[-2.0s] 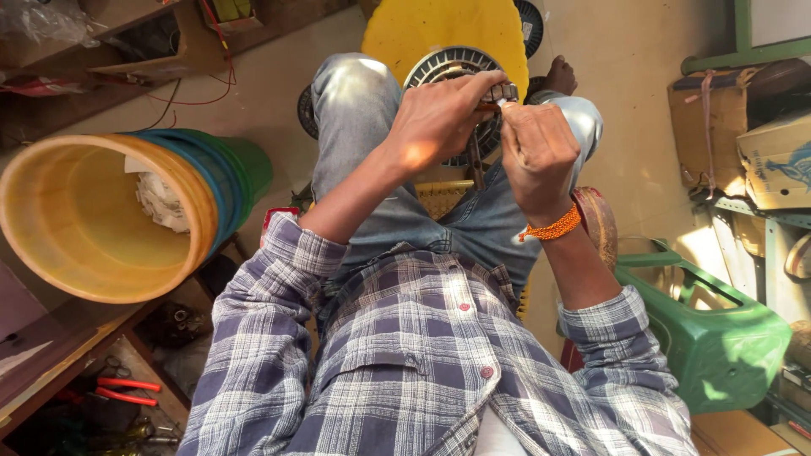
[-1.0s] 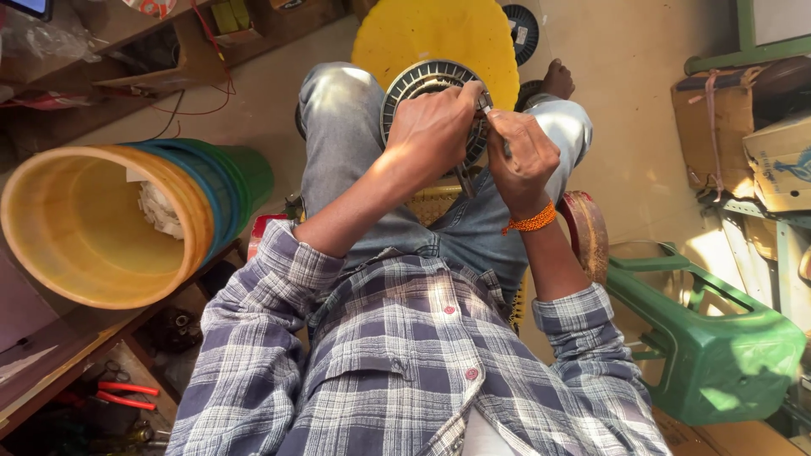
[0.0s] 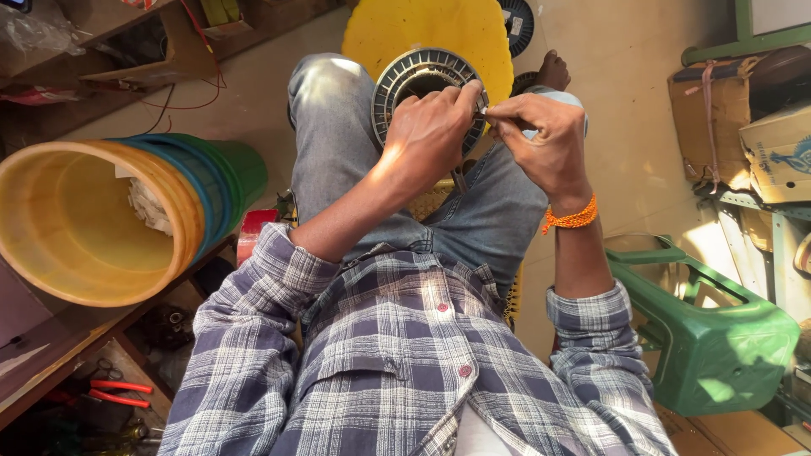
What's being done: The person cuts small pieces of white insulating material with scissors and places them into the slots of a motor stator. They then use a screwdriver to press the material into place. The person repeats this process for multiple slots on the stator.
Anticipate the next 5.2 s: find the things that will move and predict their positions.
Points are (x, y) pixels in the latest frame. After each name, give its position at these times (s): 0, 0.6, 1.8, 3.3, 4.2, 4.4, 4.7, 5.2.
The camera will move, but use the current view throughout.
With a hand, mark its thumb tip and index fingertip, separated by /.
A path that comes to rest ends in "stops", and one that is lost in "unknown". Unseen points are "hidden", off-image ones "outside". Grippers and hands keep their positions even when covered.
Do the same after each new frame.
copper-wound motor stator: (474, 109) (475, 101) (481, 97) (448, 117) (450, 118) (455, 117) stops
small white insulation piece: (483, 111) (484, 104) hidden (452, 140) hidden hidden hidden hidden
left hand: (456, 129)/(470, 89) (450, 121)/(470, 79) (475, 113)/(489, 78) (454, 146)/(442, 104) (455, 139)/(443, 110) (451, 137)/(448, 101) (450, 137)/(453, 104) (455, 137)/(448, 109)
right hand: (500, 118)/(493, 111) (488, 117)/(491, 105) (501, 126)/(491, 107) (451, 143)/(465, 105) (456, 141)/(464, 106) (463, 137)/(475, 103) stops

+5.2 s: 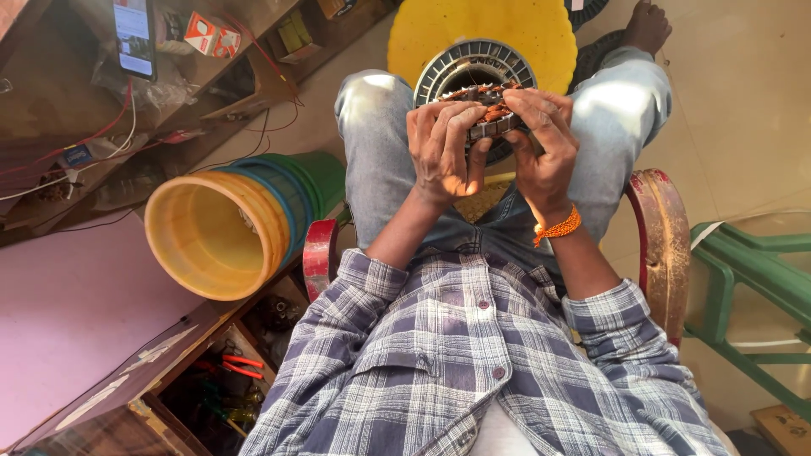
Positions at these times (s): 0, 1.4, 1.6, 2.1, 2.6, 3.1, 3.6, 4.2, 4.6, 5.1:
copper-wound motor stator: (490, 113) (495, 89) (489, 83) (482, 81) (481, 85) (492, 104) (497, 93) stops
green-handled screwdriver: hidden hidden outside outside (761, 42) (706, 111) (600, 118) (584, 135) (584, 138) (565, 147)
left hand: (490, 134)/(480, 107) (510, 129)/(500, 97) (507, 121)/(497, 88) (502, 113)/(492, 79) (496, 115)/(490, 86) (492, 142)/(492, 85) (495, 137)/(501, 101) stops
right hand: (500, 128)/(508, 98) outside outside outside outside/(796, 3) (688, 107)/(697, 89) (576, 105)/(601, 99) (554, 141)/(584, 119) (557, 144)/(586, 119) (526, 148)/(548, 124)

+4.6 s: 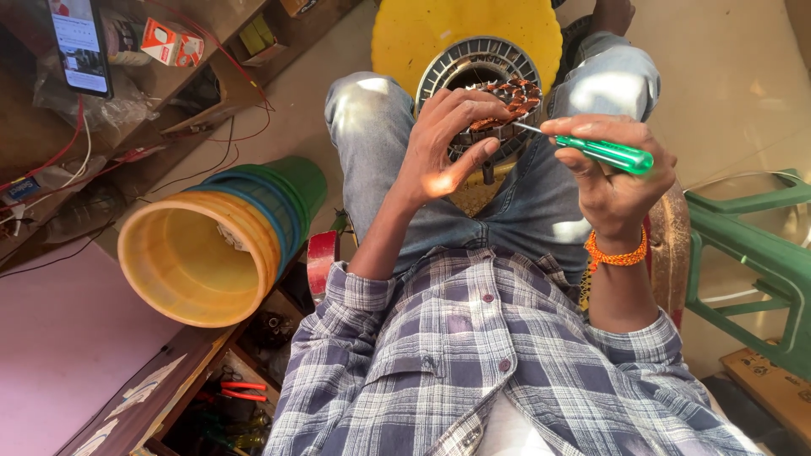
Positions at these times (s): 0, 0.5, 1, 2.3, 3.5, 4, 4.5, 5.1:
copper-wound motor stator: (498, 108) (498, 108) (495, 111) (494, 112) (493, 112) (480, 111) (483, 116) (488, 110)
green-handled screwdriver: (584, 144) (567, 154) (563, 125) (580, 108) (555, 171) (590, 139) (568, 131) (554, 121)
left hand: (497, 146)/(501, 114) (497, 148)/(502, 111) (501, 149)/(504, 112) (495, 156)/(506, 107) (491, 144)/(498, 107) (472, 139)/(443, 77) (477, 146)/(473, 85) (489, 147)/(495, 104)
right hand: (563, 154)/(587, 128) (534, 159)/(552, 134) (529, 130)/(540, 111) (556, 123)/(566, 97) (533, 165)/(534, 147) (583, 144)/(565, 124) (549, 138)/(546, 116) (519, 126)/(527, 96)

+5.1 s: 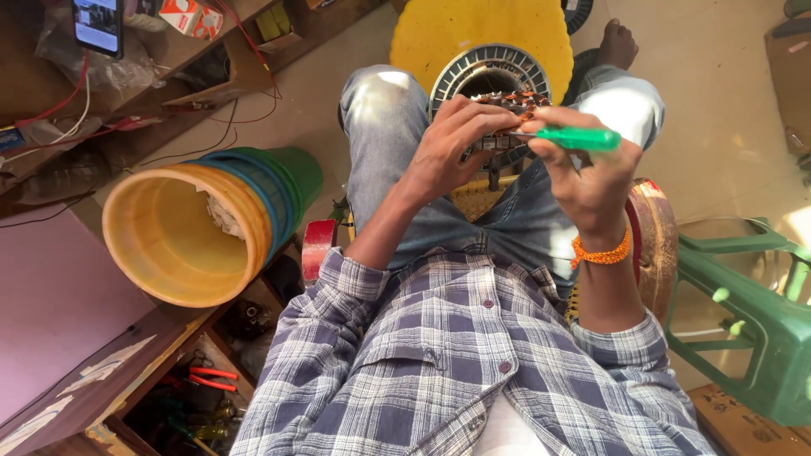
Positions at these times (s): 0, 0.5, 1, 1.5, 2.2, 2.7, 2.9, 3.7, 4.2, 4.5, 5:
green-handled screwdriver: (566, 137) (551, 148) (580, 151) (572, 136) (573, 183) (545, 180) (539, 190) (522, 201) (557, 187) (571, 181) (578, 181)
left hand: (497, 157)/(510, 114) (500, 154)/(522, 111) (497, 155)/(522, 103) (497, 154)/(520, 118) (500, 158)/(515, 104) (498, 158)/(518, 121) (501, 154)/(523, 116) (508, 151)/(527, 116) (510, 150)/(528, 113) (511, 148)/(530, 113) (504, 149)/(522, 106)
right hand: (533, 136)/(543, 109) (517, 145)/(528, 125) (549, 146)/(551, 129) (538, 134)/(543, 117) (550, 179)/(558, 159) (519, 174)/(530, 155) (511, 179)/(525, 160) (498, 188)/(513, 174) (535, 176)/(544, 159) (545, 176)/(552, 157) (558, 178)/(563, 161)

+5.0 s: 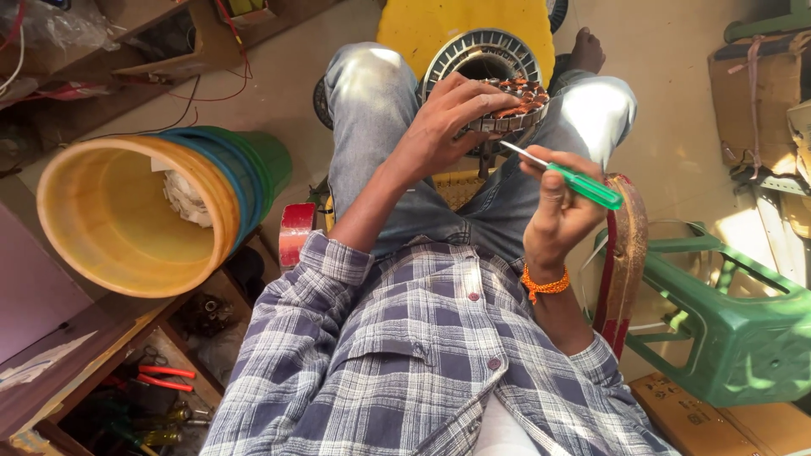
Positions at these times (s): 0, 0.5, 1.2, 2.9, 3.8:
copper-wound motor stator: (503, 106) (503, 106) (494, 103) (483, 87) (483, 87)
green-handled screwdriver: (565, 175) (543, 183) (541, 169) hidden outside
left hand: (492, 140)/(515, 95) (496, 141)/(518, 100) (482, 131)/(501, 82) (195, 197)/(193, 170) (186, 171)/(191, 157)
right hand: (549, 169)/(552, 153) (523, 173)/(537, 154) (523, 159)/(534, 144) unknown

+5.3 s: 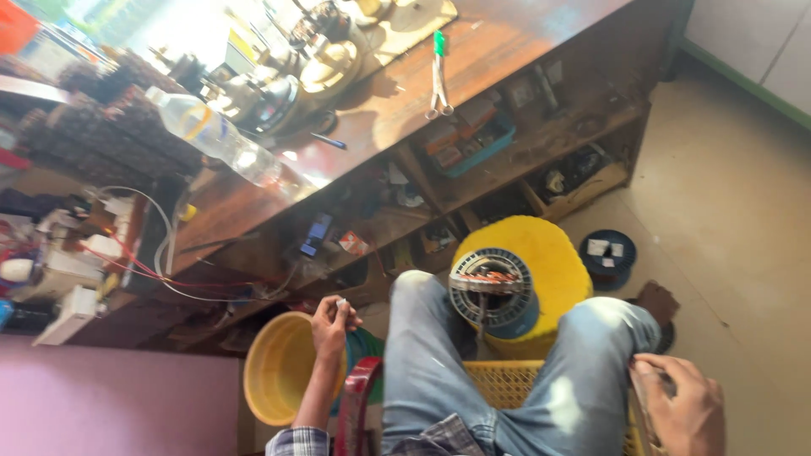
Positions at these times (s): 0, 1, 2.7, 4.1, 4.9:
steel scissors: (438, 89) (438, 89) (442, 100) (506, 333) (506, 338)
small white insulation piece: (342, 304) (484, 356) (468, 344) (445, 292) (457, 301)
left hand: (348, 293)/(348, 291) (480, 361)/(481, 352) (466, 344)/(471, 342) (436, 286)/(442, 282) (449, 295)/(455, 292)
right hand: (641, 361)/(641, 354) (495, 360)/(491, 352) (399, 97)/(406, 87) (484, 392)/(474, 360) (487, 396)/(473, 366)

